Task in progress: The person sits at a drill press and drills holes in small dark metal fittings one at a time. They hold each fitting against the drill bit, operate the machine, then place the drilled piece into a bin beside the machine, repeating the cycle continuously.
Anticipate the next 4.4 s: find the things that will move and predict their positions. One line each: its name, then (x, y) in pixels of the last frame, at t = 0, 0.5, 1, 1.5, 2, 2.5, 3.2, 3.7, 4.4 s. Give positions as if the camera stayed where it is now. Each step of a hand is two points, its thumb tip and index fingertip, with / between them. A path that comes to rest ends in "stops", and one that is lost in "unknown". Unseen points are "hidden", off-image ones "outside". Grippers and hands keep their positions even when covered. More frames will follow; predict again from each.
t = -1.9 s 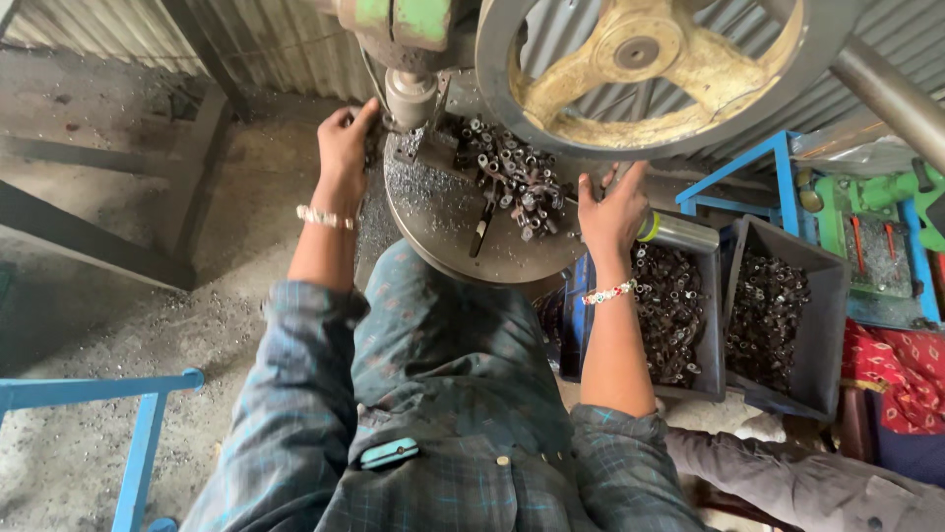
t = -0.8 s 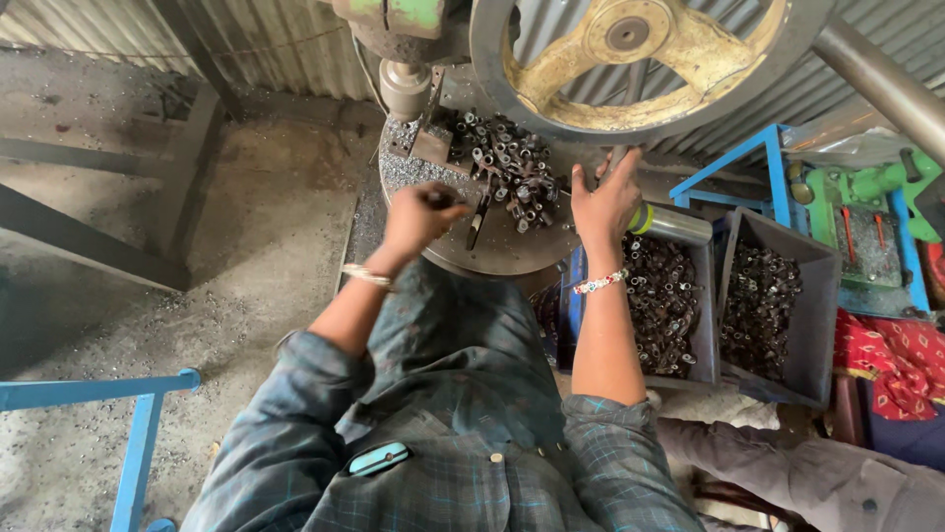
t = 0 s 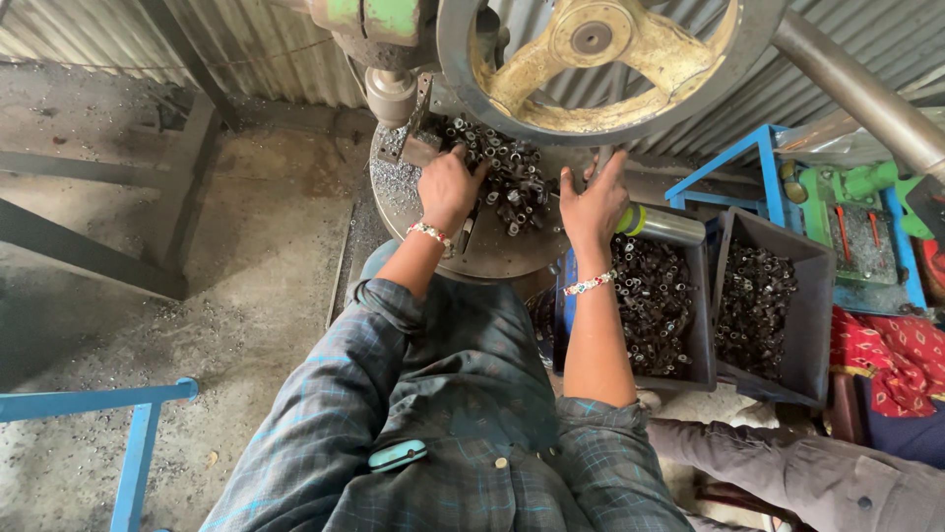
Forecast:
steel drill press feed lever: (616, 89) (620, 88) (614, 85) (612, 88) (608, 86) (586, 85) (586, 10) (584, 97) (598, 96)
handful of small dark metal fittings: (456, 168) (459, 190) (365, 205) (340, 146) (348, 137) (341, 135) (341, 131) (327, 139) (347, 138)
left hand: (493, 163)/(462, 161) (465, 176)/(469, 176) (366, 181)/(367, 176) (350, 139)/(344, 128) (353, 105)/(356, 109) (350, 104)/(347, 115) (349, 102)/(355, 100) (318, 101)/(317, 119) (357, 100)/(350, 117)
right hand: (566, 171)/(603, 155) (569, 173)/(606, 158) (564, 172)/(602, 158) (562, 172)/(600, 155) (556, 169)/(604, 147) (529, 112)/(583, 74) (530, 79)/(559, 43) (545, 169)/(588, 152) (545, 166)/(588, 146)

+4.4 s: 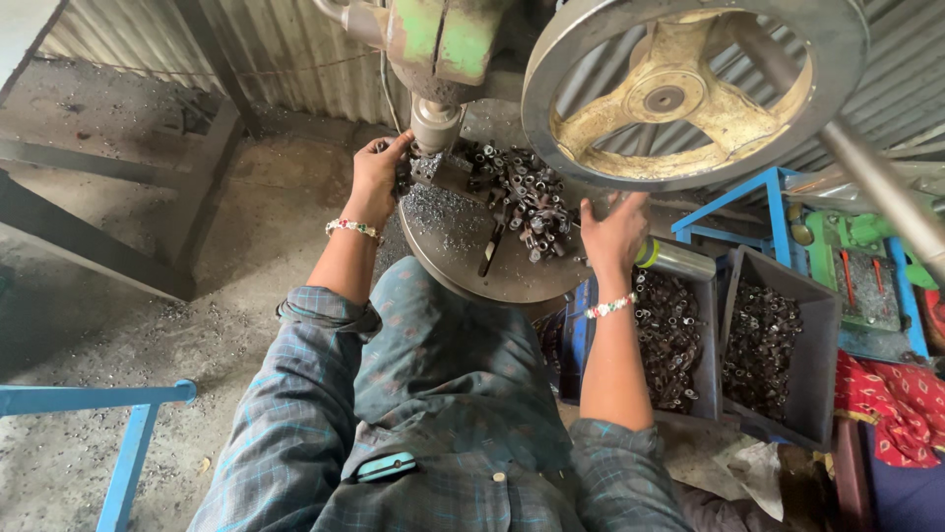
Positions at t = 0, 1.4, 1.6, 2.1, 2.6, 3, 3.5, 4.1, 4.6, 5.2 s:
steel drill press feed lever: (645, 140) (658, 140) (660, 135) (657, 137) (663, 135) (664, 134) (662, 134) (659, 135) (659, 134) (634, 136)
handful of small dark metal fittings: (399, 166) (387, 167) (342, 137) (392, 241) (492, 211) (483, 216) (391, 221) (388, 168) (391, 155) (393, 164)
left hand: (412, 130)/(403, 146) (398, 128)/(395, 144) (315, 91)/(326, 104) (390, 207)/(386, 211) (506, 226)/(499, 209) (502, 224)/(494, 207) (381, 186)/(390, 188) (385, 140)/(387, 130) (399, 128)/(394, 121) (404, 134)/(406, 134)
right hand: (587, 203)/(631, 187) (604, 213)/(630, 217) (604, 205)/(629, 209) (601, 203)/(626, 199) (607, 206)/(633, 213) (609, 208)/(635, 215) (604, 208)/(632, 213) (603, 206)/(630, 210) (602, 205)/(629, 206) (582, 160)/(623, 139)

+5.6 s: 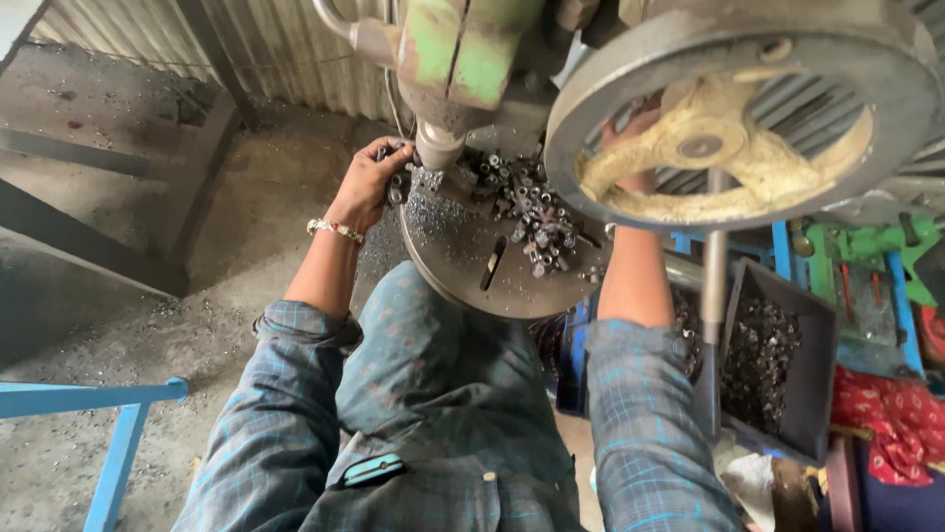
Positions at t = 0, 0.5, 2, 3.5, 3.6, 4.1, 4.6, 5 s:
steel drill press feed lever: (650, 98) (654, 169) (663, 173) (671, 172) (671, 194) (652, 186) (653, 183) (664, 196)
handful of small dark metal fittings: (396, 174) (369, 172) (401, 186) (330, 281) (362, 317) (509, 429) (594, 435) hidden
left hand: (414, 144)/(416, 142) (356, 137)/(361, 137) (414, 149)/(413, 161) (305, 250)/(316, 262) (346, 290)/(358, 291) (522, 394)/(522, 404) (616, 412)/(611, 419) (739, 377)/(696, 358)
right hand: (605, 105)/(643, 84) (589, 210)/(623, 204) (598, 232)/(650, 212) (605, 237)/(667, 222) (606, 240)/(666, 223) (620, 250)/(656, 244) (621, 270)/(655, 250) (628, 285)/(670, 266)

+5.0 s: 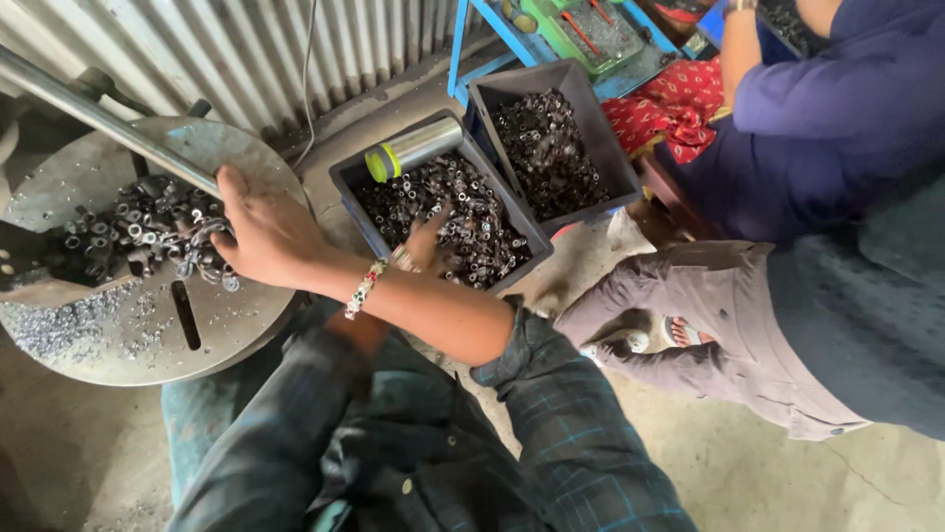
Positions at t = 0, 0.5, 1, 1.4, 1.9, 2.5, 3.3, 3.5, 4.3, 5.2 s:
steel drill press feed lever: (118, 130) (104, 133) (109, 131) (116, 143) (71, 105) (65, 93) (74, 89) (96, 89) outside (90, 98)
handful of small dark metal fittings: hidden hidden hidden (132, 297) (142, 294) outside outside outside outside outside
left hand: (447, 203)/(426, 212) (259, 371)/(279, 358) (147, 402)/(140, 386) (169, 304)/(121, 301) (136, 289)/(146, 284) outside outside outside outside outside
right hand: (219, 236)/(230, 186) (159, 238)/(179, 202) (138, 215)/(159, 195) (133, 215)/(153, 197) (134, 213)/(153, 193) (134, 213)/(151, 190) (138, 209)/(152, 183) (139, 193)/(160, 175) outside (132, 205)/(133, 153)

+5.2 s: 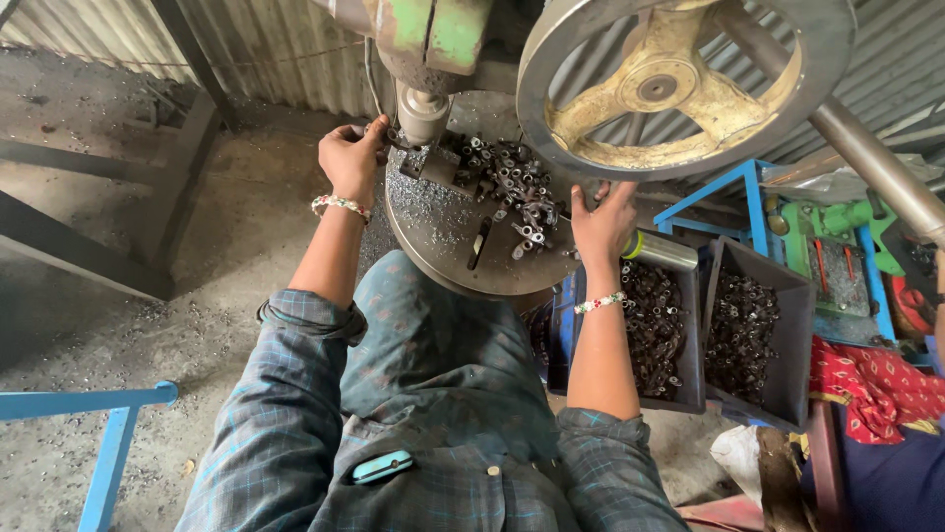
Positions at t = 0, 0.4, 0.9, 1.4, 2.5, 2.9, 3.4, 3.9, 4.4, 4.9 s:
steel drill press feed lever: (635, 130) (631, 130) (617, 70) (626, 136) (636, 127) (634, 129) (634, 131) (633, 132) (626, 118) (634, 76)
handful of small dark metal fittings: (378, 143) (387, 153) (389, 146) (321, 123) (483, 236) (390, 209) (377, 157) (383, 150) stops
left hand: (383, 111)/(377, 131) (398, 119)/(391, 138) (402, 107)/(397, 127) (290, 83)/(296, 113) (494, 243)/(491, 237) (375, 175)/(390, 181) (375, 139)/(376, 132) (384, 132)/(387, 129) (391, 121)/(394, 125) (390, 122)/(393, 122)
right hand: (576, 190)/(620, 170) (571, 179)/(604, 177) (565, 67)/(626, 29) (570, 173)/(608, 155) (580, 190)/(628, 164) (580, 187)/(625, 166) (579, 188)/(618, 171) (578, 186)/(612, 176) (572, 103)/(620, 81) (567, 103)/(627, 73)

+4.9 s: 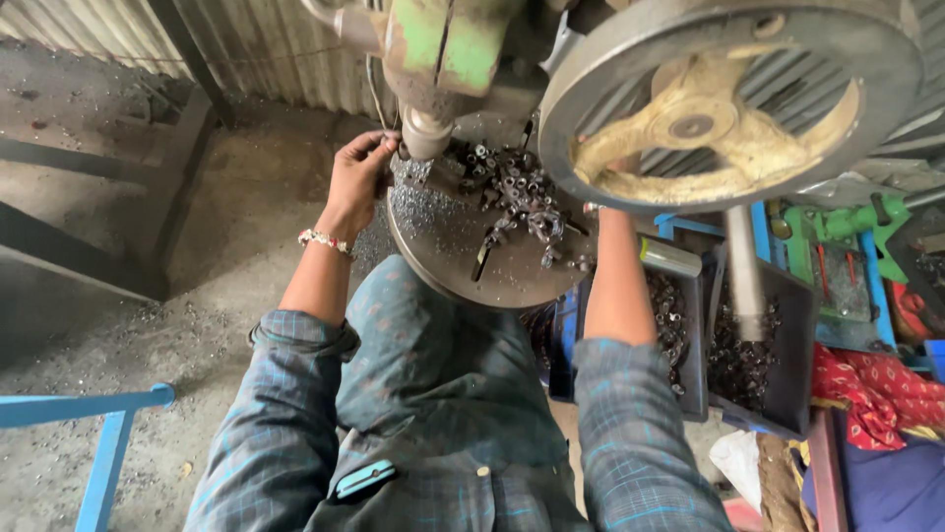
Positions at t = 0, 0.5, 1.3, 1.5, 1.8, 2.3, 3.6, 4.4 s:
steel drill press feed lever: (650, 92) (648, 145) (644, 133) (634, 98) (638, 89) (649, 148) (653, 137) (656, 139)
handful of small dark metal fittings: (385, 163) (370, 164) (386, 166) (385, 161) (387, 161) (296, 185) (418, 229) (383, 167)
left hand: (395, 138)/(398, 138) (379, 133)/(373, 156) (401, 132)/(391, 153) (404, 125)/(394, 143) (408, 122)/(400, 138) (261, 161)/(279, 165) (440, 218)/(439, 222) (384, 152)/(392, 148)
right hand: (579, 119)/(642, 88) (585, 207)/(627, 188) (572, 148)/(620, 121) (572, 99)/(622, 63) (564, 89)/(630, 43) (590, 209)/(638, 185) (593, 208)/(632, 197) (594, 209)/(643, 193)

